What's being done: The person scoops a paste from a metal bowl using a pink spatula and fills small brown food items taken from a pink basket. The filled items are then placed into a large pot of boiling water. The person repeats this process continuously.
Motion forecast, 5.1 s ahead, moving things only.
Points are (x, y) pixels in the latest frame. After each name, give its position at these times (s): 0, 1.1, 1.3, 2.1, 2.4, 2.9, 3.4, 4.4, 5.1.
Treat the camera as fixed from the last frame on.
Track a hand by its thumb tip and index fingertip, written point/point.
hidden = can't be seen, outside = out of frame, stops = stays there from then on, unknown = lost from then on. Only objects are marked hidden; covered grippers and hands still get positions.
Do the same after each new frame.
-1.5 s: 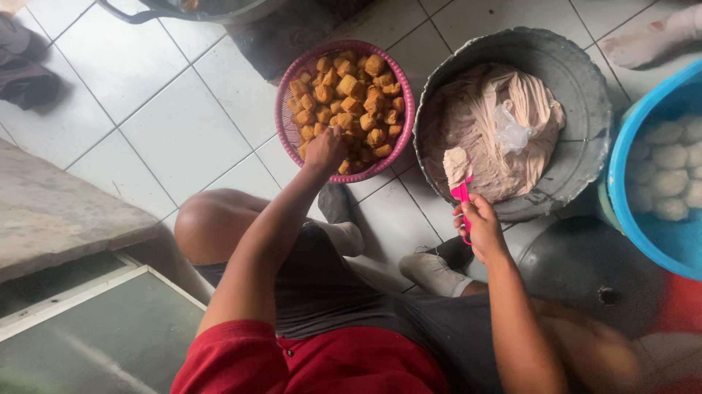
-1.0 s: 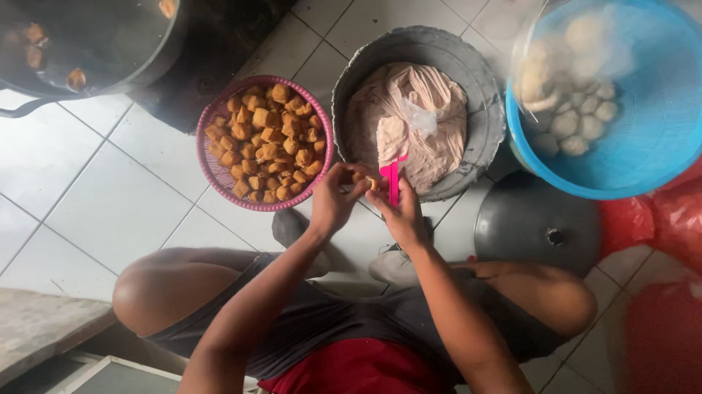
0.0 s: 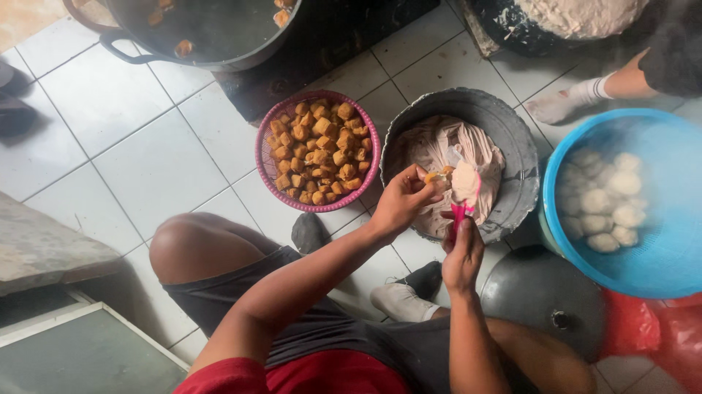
pink spatula: (462, 208) (469, 207) (463, 208) (422, 217) (427, 224) (456, 221) (440, 224) (438, 214) (442, 208)
brown fried tofu piece: (439, 176) (438, 178) (422, 161) (403, 160) (266, 111) (173, 51) hidden hidden hidden
brown fried tofu piece: hidden hidden hidden hidden hidden hidden hidden (343, 182) (421, 214)
left hand: (437, 183)/(431, 183) (440, 191)/(439, 178) (430, 176)/(430, 158) (398, 174)/(397, 149) (272, 114)/(263, 104) (218, 59)/(203, 49) (316, 159)/(317, 143) (344, 183)/(343, 181) (424, 215)/(420, 209)
right hand: (468, 222)/(446, 219) (466, 224)/(476, 224) (467, 227)/(477, 224) (433, 237)/(434, 234) (437, 246)/(437, 241) (451, 244)/(445, 241) (446, 235)/(447, 230) (432, 222)/(430, 224) (423, 221)/(427, 217)

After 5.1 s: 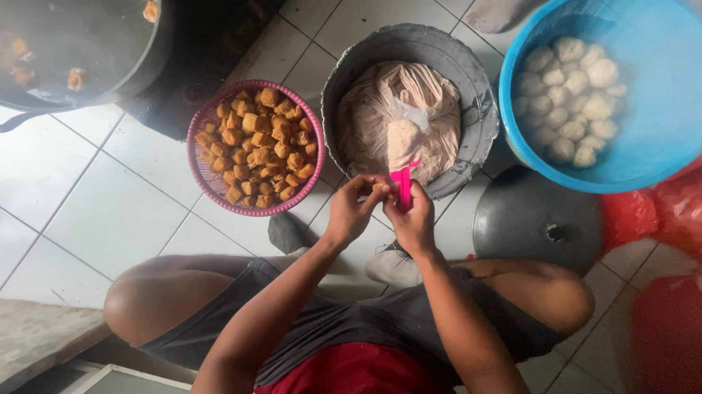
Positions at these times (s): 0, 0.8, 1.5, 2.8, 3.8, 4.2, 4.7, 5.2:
pink spatula: (401, 174) (411, 189) (425, 173) (398, 189) (424, 169) (423, 170) (438, 152) (439, 149)
brown fried tofu piece: (382, 188) (378, 163) (390, 164) (373, 148) hidden hidden hidden hidden
brown fried tofu piece: hidden hidden hidden hidden hidden (296, 149) (413, 176) (401, 179)
left hand: (385, 189)/(380, 182) (378, 166)/(372, 155) (389, 182)/(374, 138) (380, 170)/(372, 144) (279, 169)/(263, 147) (296, 153)/(291, 150) (408, 187)/(400, 179) (407, 187)/(407, 180)
right hand: (386, 195)/(389, 189) (421, 198)/(406, 207) (430, 192)/(436, 186) (415, 201)/(402, 206) (435, 174)/(418, 184) (417, 183)/(415, 186) (417, 173)/(421, 169) (420, 175)/(420, 172)

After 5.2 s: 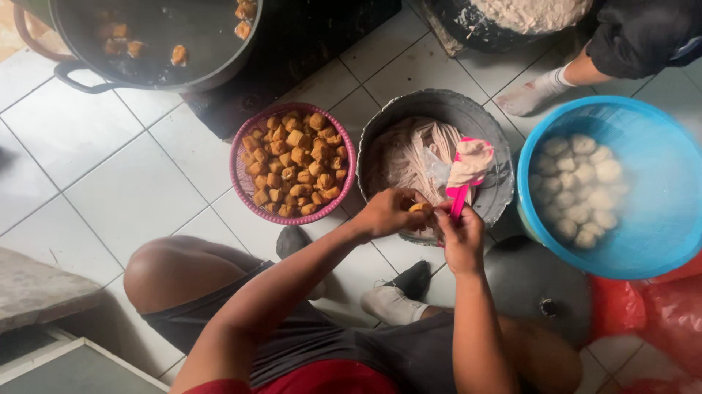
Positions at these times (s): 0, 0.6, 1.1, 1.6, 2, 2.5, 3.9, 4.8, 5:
pink spatula: (460, 190) (454, 198) (466, 198) (478, 191) (475, 189) (452, 203) (429, 217) (407, 206) (414, 195)
brown fried tofu piece: (420, 209) (434, 185) (447, 188) (429, 155) (432, 159) (435, 142) hidden hidden hidden
brown fried tofu piece: hidden hidden hidden hidden hidden hidden hidden (319, 171) (385, 203)
left hand: (425, 217)/(425, 212) (434, 195)/(427, 173) (441, 205)/(444, 168) (421, 170)/(426, 145) (420, 170)/(428, 150) (429, 157)/(426, 132) (278, 183)/(271, 175) (328, 171)/(317, 172) (389, 201)/(382, 211)
right hand: (439, 209)/(438, 207) (458, 210)/(437, 213) (466, 213)/(464, 211) (481, 213)/(481, 210) (482, 212)/(482, 211) (463, 227)/(453, 230) (442, 228)/(444, 228) (402, 217)/(402, 214) (392, 218)/(398, 208)

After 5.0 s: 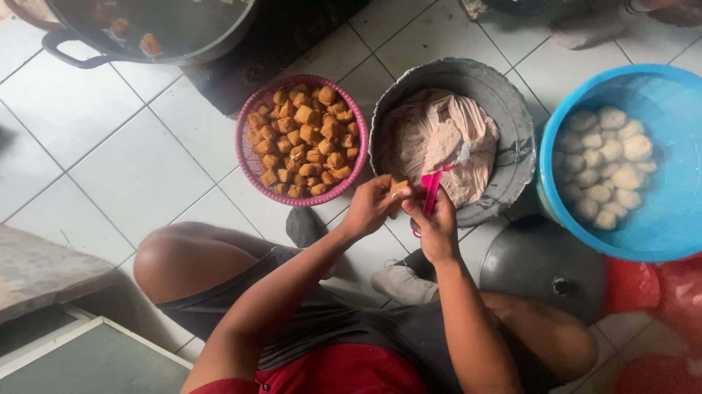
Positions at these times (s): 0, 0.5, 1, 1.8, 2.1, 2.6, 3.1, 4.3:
pink spatula: (432, 180) (458, 180) (449, 192) (471, 188) (472, 193) (475, 191) (458, 198) (464, 207)
brown fried tofu piece: (400, 188) (418, 191) (436, 175) (427, 163) (425, 141) (458, 157) (445, 141) hidden
left hand: (405, 187)/(397, 197) (415, 189)/(419, 193) (431, 191)/(431, 169) (437, 179)/(436, 150) (421, 150)/(431, 123) (453, 174)/(458, 143) (448, 157)/(448, 130) (295, 125)/(293, 118)
right hand: (409, 204)/(415, 193) (435, 196)/(434, 191) (452, 206)/(433, 209) (473, 208)/(475, 206) (475, 213)/(477, 208) (482, 209)/(464, 209) (458, 209)/(434, 210) (469, 217)/(465, 217)

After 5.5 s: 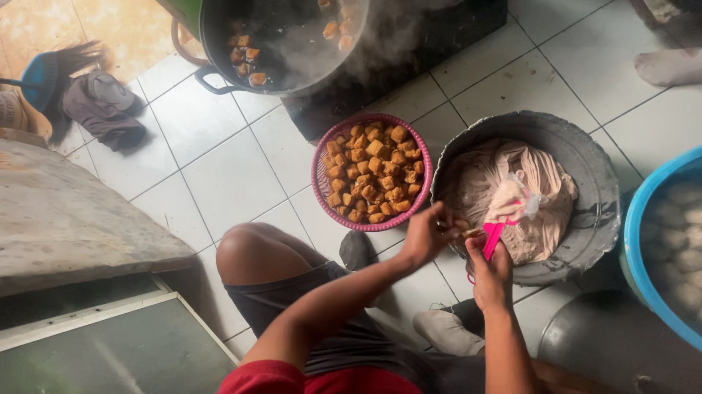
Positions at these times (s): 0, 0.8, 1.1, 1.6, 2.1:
pink spatula: (494, 230) (521, 232) (521, 242) (538, 242) (531, 249)
brown fried tofu piece: (469, 231) (478, 209) (508, 218) (502, 215) (492, 230)
left hand: (452, 230)/(445, 222) (480, 213)/(481, 218) (503, 234)/(504, 216) (489, 232)/(505, 208) (494, 251)/(500, 223)
right hand: (473, 241)/(474, 244) (523, 244)/(497, 244) (519, 253)/(497, 254) (545, 261)/(541, 259) (533, 268)/(545, 266)

